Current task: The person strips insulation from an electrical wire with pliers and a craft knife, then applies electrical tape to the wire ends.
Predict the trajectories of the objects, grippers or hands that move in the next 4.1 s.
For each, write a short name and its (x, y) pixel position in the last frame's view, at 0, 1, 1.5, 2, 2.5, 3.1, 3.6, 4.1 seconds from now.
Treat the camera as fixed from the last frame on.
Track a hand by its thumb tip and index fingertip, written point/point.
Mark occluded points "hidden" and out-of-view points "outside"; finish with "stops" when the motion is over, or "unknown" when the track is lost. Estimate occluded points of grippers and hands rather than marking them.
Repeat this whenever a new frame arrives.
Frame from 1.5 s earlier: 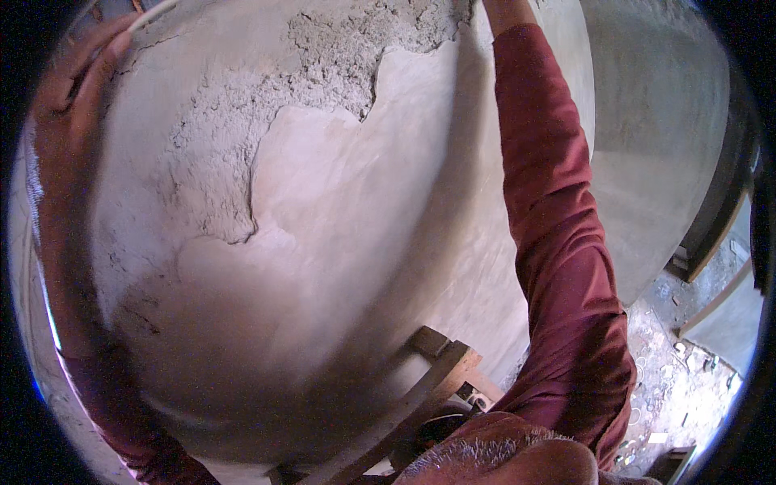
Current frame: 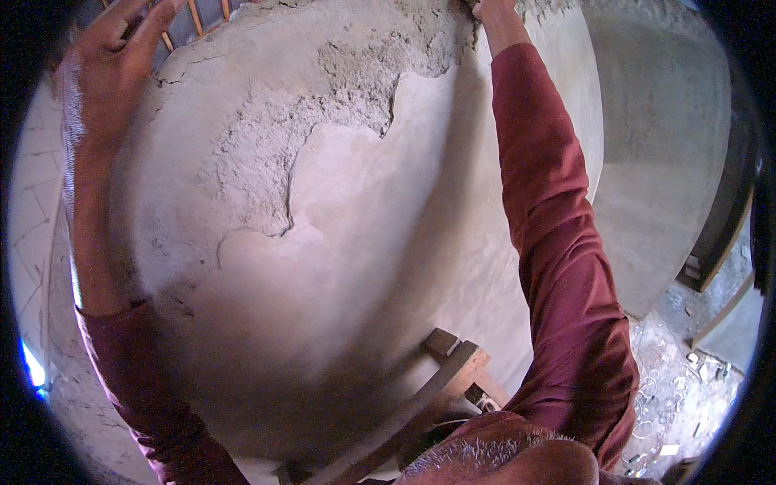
white conduit pipe: (148, 5) (159, 114) (149, 122) (293, 24) (169, 100) (301, 28) (163, 121) (287, 41)
left hand: (159, 13)/outside (282, 33)/(279, 17) (244, 41)/(245, 40) (277, 25)/(284, 22) (215, 65)/(218, 58) (281, 31)/(278, 22) (255, 50)/(250, 45) (272, 46)/(268, 38)
right hand: outside outside outside outside outside (540, 20)/(539, 18) outside (532, 43)/(527, 27)

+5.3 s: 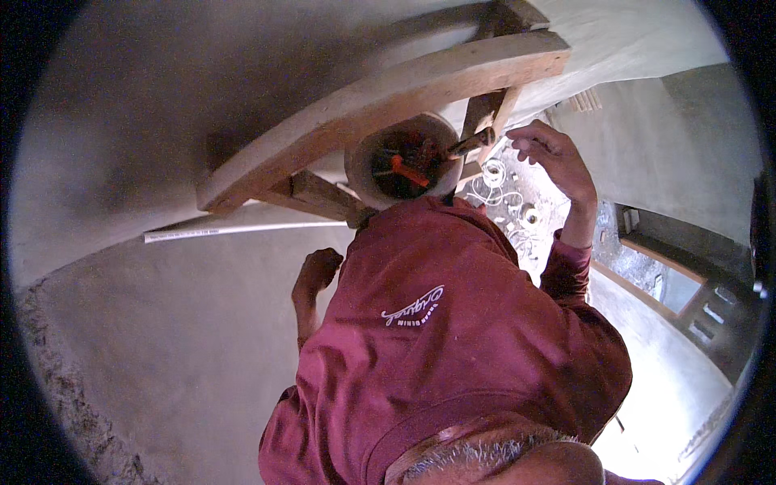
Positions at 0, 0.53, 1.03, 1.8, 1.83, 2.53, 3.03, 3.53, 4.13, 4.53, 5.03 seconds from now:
small clear plastic bag: hidden hidden hidden hidden hidden (400, 159) (412, 147) (406, 154) (413, 142) (407, 146) (423, 149)
left hand: (338, 257)/(332, 258) (367, 258)/(365, 262) (373, 241)/(372, 245) (354, 266)/(354, 268) (351, 269)/(351, 269) (385, 153)/(395, 141) (390, 156)/(400, 145) (394, 156)/(396, 150) (380, 146)/(389, 138) (377, 144)/(384, 135) (393, 164)/(397, 159)
right hand: (519, 143)/(510, 137) (435, 162)/(428, 153) (427, 154)/(425, 145) (441, 154)/(433, 145) (441, 155)/(433, 146) (397, 169)/(401, 150) (424, 151)/(421, 144) (422, 144)/(424, 132) (452, 117)/(447, 117) (431, 142)/(424, 144) (444, 156)/(435, 142)

